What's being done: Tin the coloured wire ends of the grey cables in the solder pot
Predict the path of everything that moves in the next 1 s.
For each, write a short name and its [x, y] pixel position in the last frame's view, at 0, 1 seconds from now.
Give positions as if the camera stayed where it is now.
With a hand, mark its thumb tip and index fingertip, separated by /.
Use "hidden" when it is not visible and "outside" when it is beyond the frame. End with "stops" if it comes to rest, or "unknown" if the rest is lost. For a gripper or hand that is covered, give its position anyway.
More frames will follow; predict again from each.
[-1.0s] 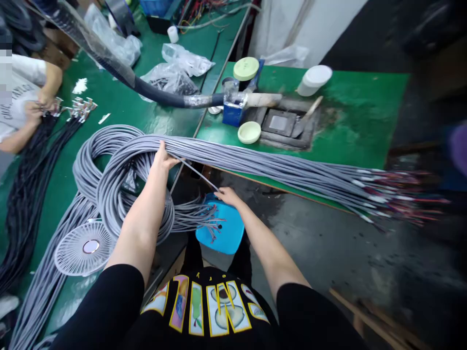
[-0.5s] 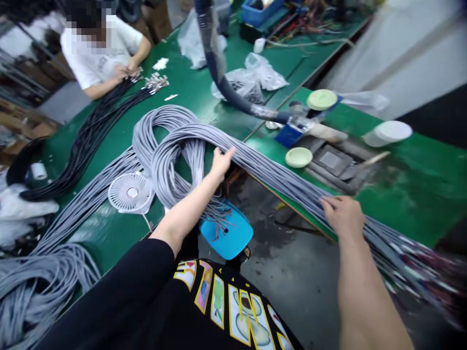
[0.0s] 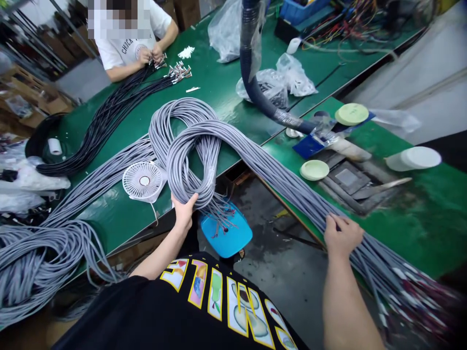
bundle of grey cables: [230, 136] [245, 115]
left hand: [195, 194]/[175, 186] [188, 153]/[177, 142]

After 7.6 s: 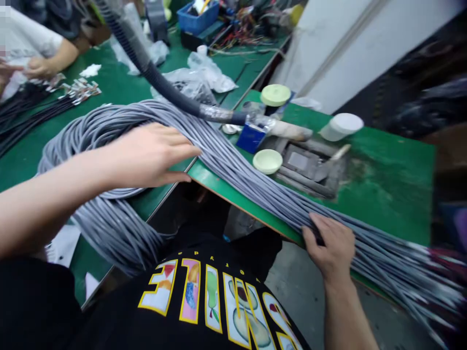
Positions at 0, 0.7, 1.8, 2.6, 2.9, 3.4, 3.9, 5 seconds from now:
wooden-handled metal scraper: [331, 162] [331, 162] [349, 157] [316, 148] [318, 151] [328, 156] [319, 145] [321, 148]
left hand: [188, 182]/[194, 156] [222, 187]/[228, 165] stops
right hand: [302, 225]/[308, 214] [307, 227]/[316, 208] [373, 134]/[371, 138] [326, 136]/[329, 142] [328, 139]/[331, 144] [335, 144]/[339, 147] [327, 136]/[327, 139] [321, 142]/[324, 144]

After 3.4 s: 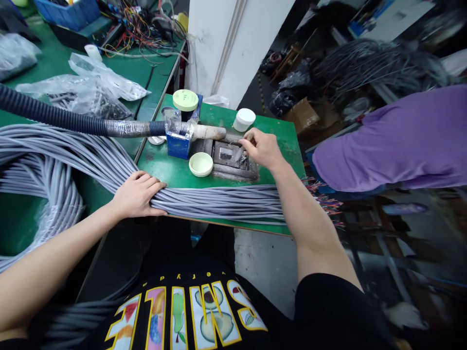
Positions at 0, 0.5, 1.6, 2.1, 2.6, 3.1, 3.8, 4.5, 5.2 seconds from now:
bundle of grey cables: [115, 168] [114, 169] [115, 169] [117, 168] [113, 169] [114, 169] [131, 183] [135, 180] [155, 186]
wooden-handled metal scraper: [239, 152] [231, 144] [233, 146] [250, 152] [247, 149] stops
left hand: [166, 211]/[166, 187] [166, 212]/[166, 186] [166, 211]/[166, 186] [166, 211]/[167, 186] [166, 213]/[166, 187] [166, 213]/[166, 186] [180, 219]/[186, 204] [191, 204]/[189, 196] [195, 227]/[193, 219]
right hand: [241, 141]/[244, 143] [233, 136]/[235, 138] [231, 141]/[234, 142] [251, 140]/[254, 143] unknown

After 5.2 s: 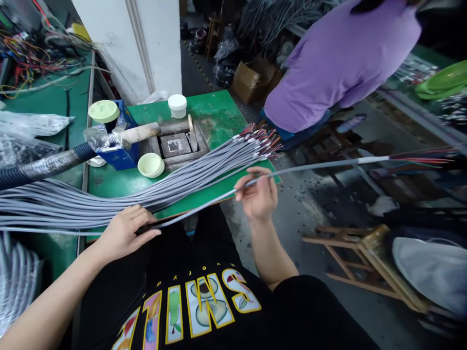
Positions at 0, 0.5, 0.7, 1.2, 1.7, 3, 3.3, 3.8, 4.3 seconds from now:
bundle of grey cables: [95, 209] [93, 214] [93, 213] [83, 217] [90, 216] stops
single grey cable with coloured wire ends: [244, 186] [219, 175] [219, 177] [204, 192] [201, 239] [192, 249] [192, 250] [190, 226] [178, 218]
left hand: [157, 226]/[154, 221] [169, 207]/[165, 180] [163, 210]/[162, 182] [150, 214]/[150, 190] [203, 204]/[206, 206] [188, 197]/[189, 195] [186, 196]/[188, 198] [189, 201]/[192, 202] [172, 199]/[177, 199]
right hand: [258, 175]/[246, 172] [218, 167]/[219, 152] [214, 167]/[213, 153] [205, 174]/[203, 160] [206, 220]/[210, 231] [197, 205]/[199, 213] [195, 206]/[197, 215] [196, 198]/[192, 197] [177, 194]/[177, 196]

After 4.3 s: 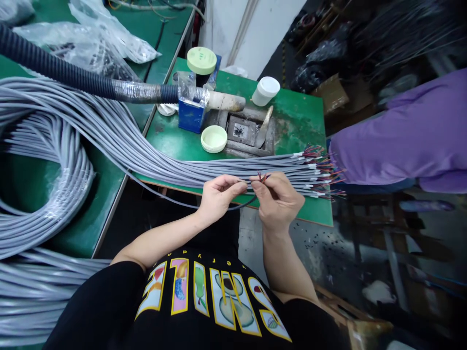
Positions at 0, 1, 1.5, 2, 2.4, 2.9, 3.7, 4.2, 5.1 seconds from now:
single grey cable with coloured wire ends: [241, 205] [237, 193] [253, 184] [247, 191] [248, 190] [247, 190] [251, 195] [233, 215] [224, 217]
left hand: [247, 184]/[243, 186] [229, 174]/[223, 176] [229, 175]/[224, 177] [201, 148]/[202, 129] [201, 150]/[201, 123] [199, 149]/[201, 125] [212, 147]/[214, 144] [238, 166]/[235, 165] [244, 183]/[246, 185]
right hand: [253, 181]/[251, 183] [213, 134]/[215, 137] [257, 125]/[257, 127] [254, 127]/[253, 129] [253, 128]/[252, 131] [252, 129]/[251, 132] [261, 134]/[264, 145] [240, 168]/[238, 173] [245, 175]/[245, 174]

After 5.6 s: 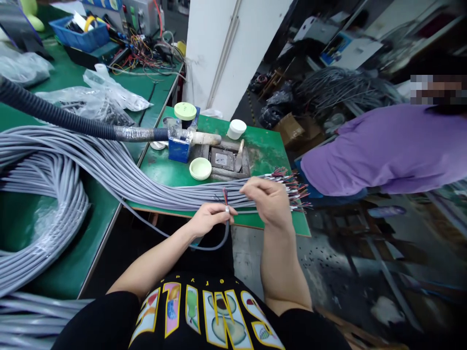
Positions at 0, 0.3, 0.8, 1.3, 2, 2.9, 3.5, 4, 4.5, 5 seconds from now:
single grey cable with coloured wire ends: [217, 246] [218, 244] [211, 247] [210, 241] [262, 219] [218, 210] [225, 203] [230, 187] [231, 189] [238, 193]
left hand: [232, 214]/[235, 216] [229, 215]/[232, 217] [213, 201]/[219, 202] [219, 205]/[222, 207] [241, 237]/[247, 225] [231, 223]/[234, 222] [231, 222]/[234, 222] [232, 223]/[235, 221] [232, 224]/[236, 221] [239, 240]/[244, 239]
right hand: [244, 185]/[243, 191] [221, 193]/[222, 197] [225, 184]/[223, 186] [215, 178]/[219, 188] [250, 167]/[243, 158] [203, 155]/[201, 155] [211, 148]/[209, 150] [236, 138]/[235, 141] [234, 143]/[232, 145] [238, 146]/[235, 146]

